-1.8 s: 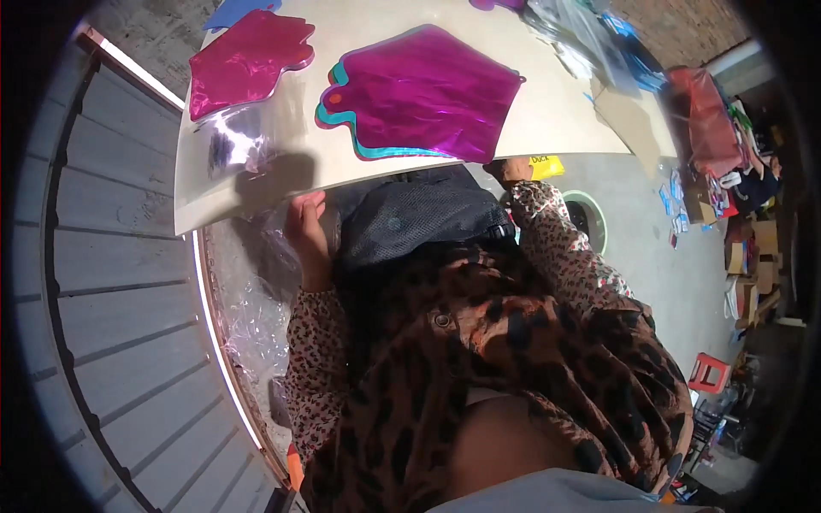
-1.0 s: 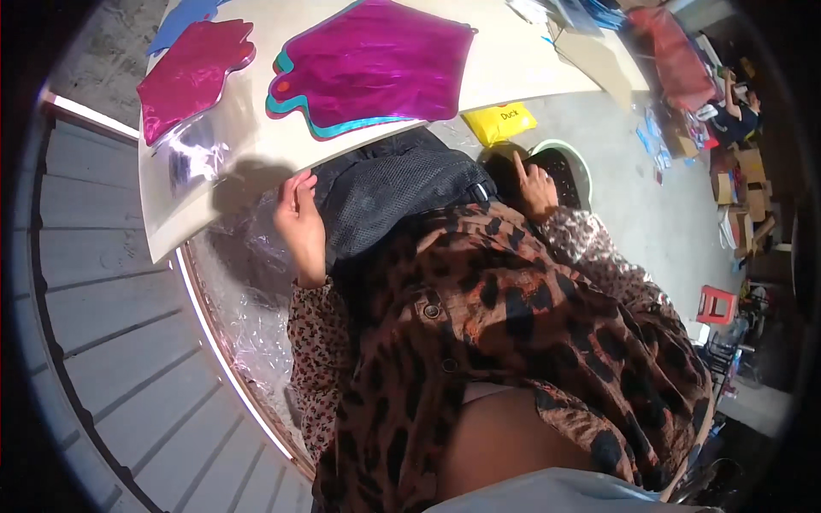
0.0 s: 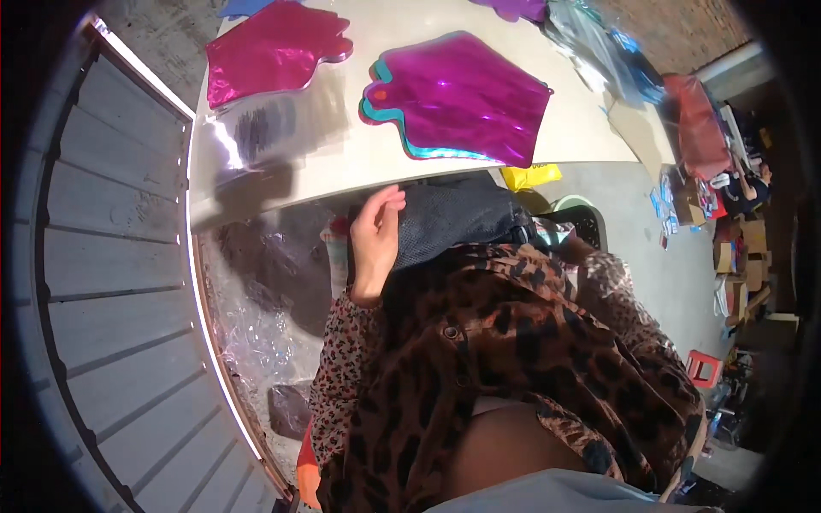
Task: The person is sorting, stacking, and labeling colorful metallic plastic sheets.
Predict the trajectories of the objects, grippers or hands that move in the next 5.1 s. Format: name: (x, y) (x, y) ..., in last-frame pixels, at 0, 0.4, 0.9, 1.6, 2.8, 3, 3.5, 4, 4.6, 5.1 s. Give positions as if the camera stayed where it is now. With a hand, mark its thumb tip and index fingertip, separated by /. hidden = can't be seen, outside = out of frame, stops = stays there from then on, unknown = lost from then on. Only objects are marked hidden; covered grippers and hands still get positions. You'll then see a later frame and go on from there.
stack of magenta and teal foil sheets: (459, 100) (459, 100) (437, 103) (433, 101) (471, 103) (480, 116) (479, 131) (474, 125) (474, 128) (466, 119)
left hand: (387, 204)/(390, 191) (442, 208)/(447, 179) (493, 161)/(508, 124) (484, 169)/(486, 128) (516, 166)/(517, 134) (456, 157)/(437, 139) (439, 154)/(445, 150) (443, 140)/(450, 141) (443, 179)/(432, 156) (437, 141)/(442, 137)
right hand: (547, 245)/(552, 254) (527, 62)/(523, 70) (448, 31)/(456, 32) (499, 72)/(501, 78) (525, 126)/(499, 133) (530, 130)/(513, 128) (529, 133)/(516, 134) (525, 137)/(510, 139) (526, 137)/(517, 143) (532, 90)/(523, 76)

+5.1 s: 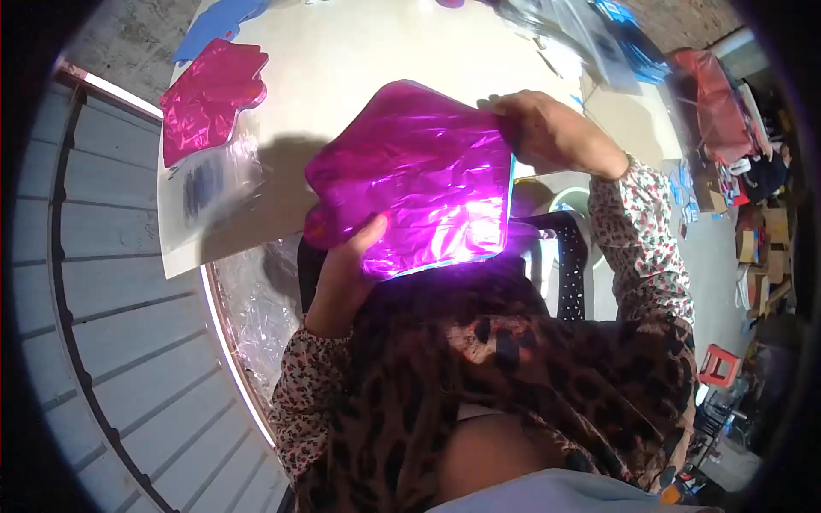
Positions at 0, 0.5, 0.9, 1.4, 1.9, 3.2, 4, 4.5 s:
stack of magenta and teal foil sheets: (417, 182) (415, 185) (415, 192) (420, 193) (434, 178) (417, 200) (418, 183) (419, 179)
left hand: (380, 216)/(393, 199) (371, 226)/(377, 214) (370, 233)/(383, 218) (377, 222)/(396, 209) (403, 210)/(417, 199) (405, 214)/(413, 187) (377, 217)/(395, 206) (379, 214)/(393, 202)
right hand: (516, 126)/(506, 104) (537, 154)/(531, 146) (500, 194)/(486, 199) (507, 197)/(497, 199) (504, 188)/(496, 194) (355, 164)/(362, 169) (486, 192)/(473, 199) (483, 196)/(472, 201)

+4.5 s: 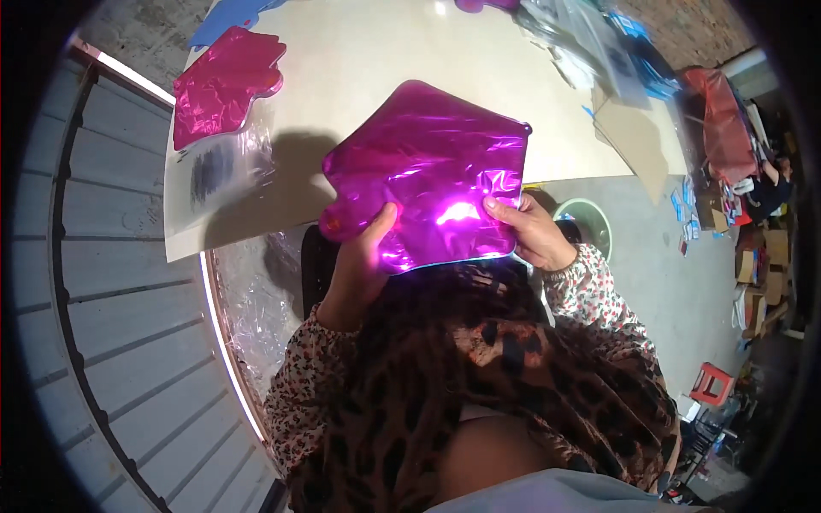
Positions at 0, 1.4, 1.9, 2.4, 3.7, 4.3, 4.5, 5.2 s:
stack of magenta and teal foil sheets: (430, 177) (432, 144) (412, 150) (416, 162) (400, 135) (432, 138) (427, 140) (427, 128)
left hand: (388, 208)/(402, 198) (433, 207)/(435, 176) (422, 206)/(426, 177) (432, 207)/(430, 185) (406, 198)/(410, 171) (419, 200)/(433, 180) (421, 204)/(430, 183) (422, 186)/(427, 167)
right hand: (493, 198)/(481, 202) (482, 185)/(464, 191) (445, 113)/(438, 102) (337, 163)/(311, 136) (475, 214)/(462, 174) (504, 201)/(496, 186) (502, 201)/(496, 185) (504, 186)/(502, 171)

